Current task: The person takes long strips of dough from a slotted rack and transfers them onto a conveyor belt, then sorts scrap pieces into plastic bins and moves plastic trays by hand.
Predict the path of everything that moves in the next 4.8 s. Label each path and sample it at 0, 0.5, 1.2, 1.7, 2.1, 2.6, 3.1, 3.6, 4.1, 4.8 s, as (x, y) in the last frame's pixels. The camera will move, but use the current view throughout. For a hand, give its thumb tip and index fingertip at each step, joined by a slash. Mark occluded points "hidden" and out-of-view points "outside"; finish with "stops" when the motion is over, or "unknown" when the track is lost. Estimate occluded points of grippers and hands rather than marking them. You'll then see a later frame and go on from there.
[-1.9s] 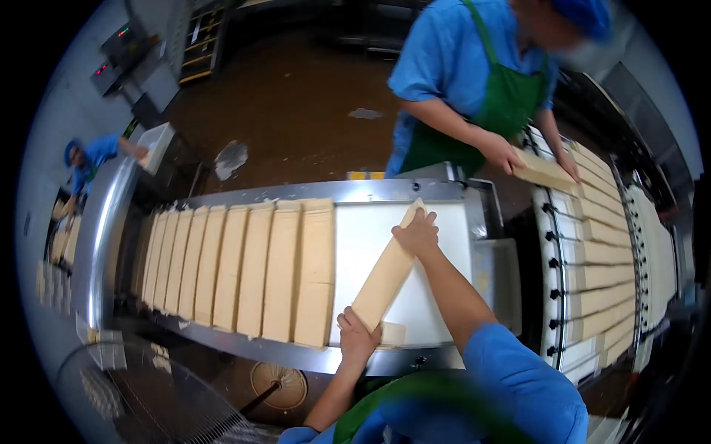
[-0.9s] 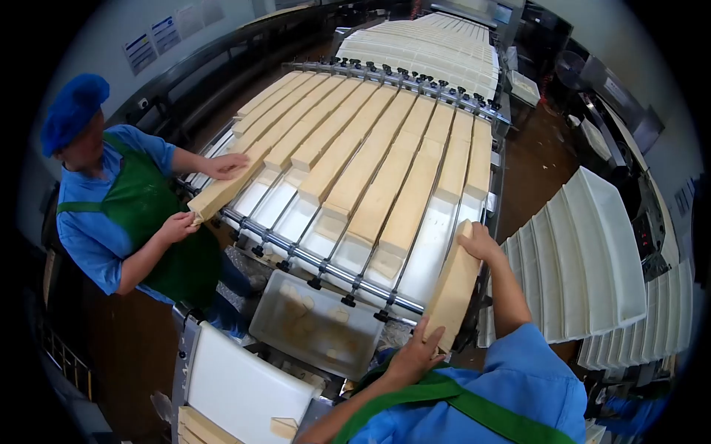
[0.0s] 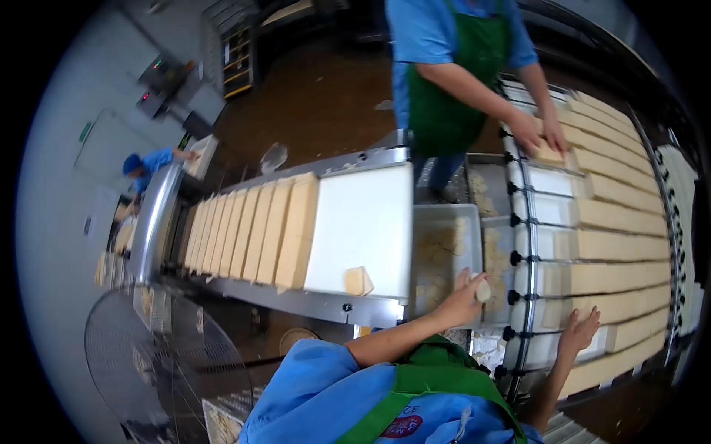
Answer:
long dough strip: (298, 231) (306, 233) (316, 231) (354, 233) (464, 267) (552, 356) (570, 351) (596, 345) stops
long dough strip: (259, 231) (259, 231) (259, 231) (259, 231) (259, 231) (259, 231) (259, 231) (259, 231) (299, 230) (300, 233)
left hand: (476, 304)/(482, 276) (305, 285)/(278, 279) (312, 279)/(286, 266) (329, 275)/(311, 257) (403, 286)/(401, 252) (502, 376)/(527, 354) (525, 342)/(547, 327) (388, 272)/(372, 253) (292, 284)/(265, 276) (299, 272)/(275, 264)
right hand: (575, 312)/(595, 308) (429, 251)/(439, 230) (297, 193)/(309, 175) (357, 197)/(385, 183) (511, 258)/(541, 267) (590, 338)/(595, 348) (597, 328)/(613, 339) (545, 276)/(562, 264) (398, 248)/(401, 234) (280, 194)/(290, 176)

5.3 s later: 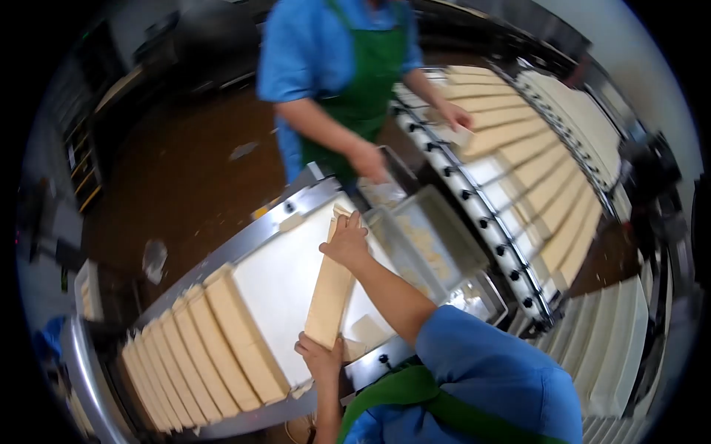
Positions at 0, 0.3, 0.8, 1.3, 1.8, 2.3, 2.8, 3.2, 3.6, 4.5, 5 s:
long dough strip: (332, 283) (394, 251) (461, 182) (481, 165) (518, 159) (518, 159) (518, 159) (518, 159) (518, 159) hidden hidden
long dough strip: (217, 350) (217, 350) (217, 350) (217, 350) (217, 350) (217, 350) (217, 350) (217, 350) (217, 350) (217, 350) (264, 318)
square dough scrap: hidden hidden hidden hidden hidden hidden (500, 198) (494, 198) (486, 209) hidden hidden
left hand: (339, 342)/(303, 334) (381, 303)/(353, 285) (459, 210)/(450, 183) (463, 191)/(457, 162) (497, 198)/(492, 176) (498, 205)/(498, 188) (502, 203)/(500, 189) (496, 205)/(490, 191) (489, 220)/(480, 203) (351, 337)/(339, 339) (312, 368)/(283, 377)
right hand: (323, 250)/(340, 219) (412, 216)/(437, 203) (494, 158)/(504, 162) (476, 161)/(484, 159) (520, 169)/(517, 167) (509, 172)/(508, 183) (513, 176)/(515, 179) (506, 169)/(519, 167) (503, 169)/(518, 165) (466, 205)/(465, 203) (357, 268)/(358, 262)

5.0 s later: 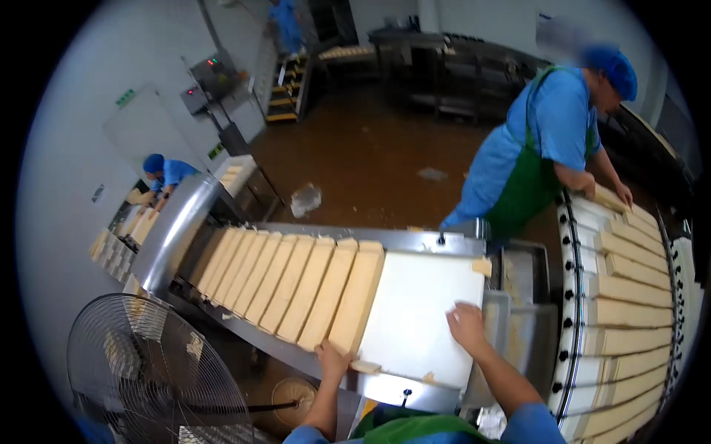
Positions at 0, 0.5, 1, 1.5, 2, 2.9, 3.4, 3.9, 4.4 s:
long dough strip: (357, 297) (358, 293) (408, 304) (549, 365) (585, 407) (618, 410) (613, 411) (631, 406) (631, 406)
dough scrap: hidden hidden hidden hidden hidden (561, 407) (549, 383) hidden hidden
left hand: (353, 354)/(327, 341) (364, 348)/(335, 334) (380, 352)/(359, 330) (484, 377)/(489, 346) (544, 427)/(562, 397) (558, 418)/(573, 393) (542, 428)/(559, 400) outside/(565, 420) outside/(554, 434)
right hand: (449, 315)/(454, 312) (361, 263)/(374, 246) (417, 275)/(442, 266) (573, 355)/(587, 363) (602, 391)/(598, 395) (572, 407)/(590, 398) (565, 406)/(588, 397) (591, 419)/(595, 414) (583, 420)/(580, 422)

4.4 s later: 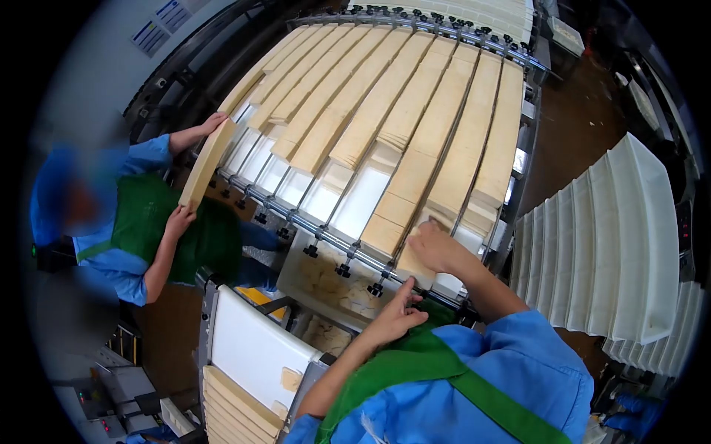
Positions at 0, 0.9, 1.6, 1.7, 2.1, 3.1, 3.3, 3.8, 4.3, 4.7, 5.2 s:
long dough strip: (242, 402) (242, 402) (250, 384) (249, 381) (253, 378) (297, 286) (322, 257) (348, 219) (364, 193) (362, 172) (351, 183)
short dough block: (421, 255) (427, 222) hidden hidden hidden hidden hidden hidden hidden hidden hidden
left hand: (425, 315)/(410, 278) (348, 306)/(342, 285) (282, 410)/(270, 423) (280, 407)/(268, 420) (278, 402)/(265, 415) (281, 351)/(249, 341) (294, 324)/(257, 306) (322, 284)/(292, 259) (335, 255)/(316, 233) (298, 322)/(278, 310) (288, 427)/(287, 436)
right hand: (411, 236)/(422, 230) (399, 223)/(410, 193) (259, 343)/(253, 335) (254, 352)/(246, 343) (212, 381)/(201, 366) (280, 253)/(308, 225) (337, 199)/(365, 184) (368, 156)/(388, 148) (338, 200)/(340, 175) (334, 244)/(323, 239) (335, 239)/(328, 232)

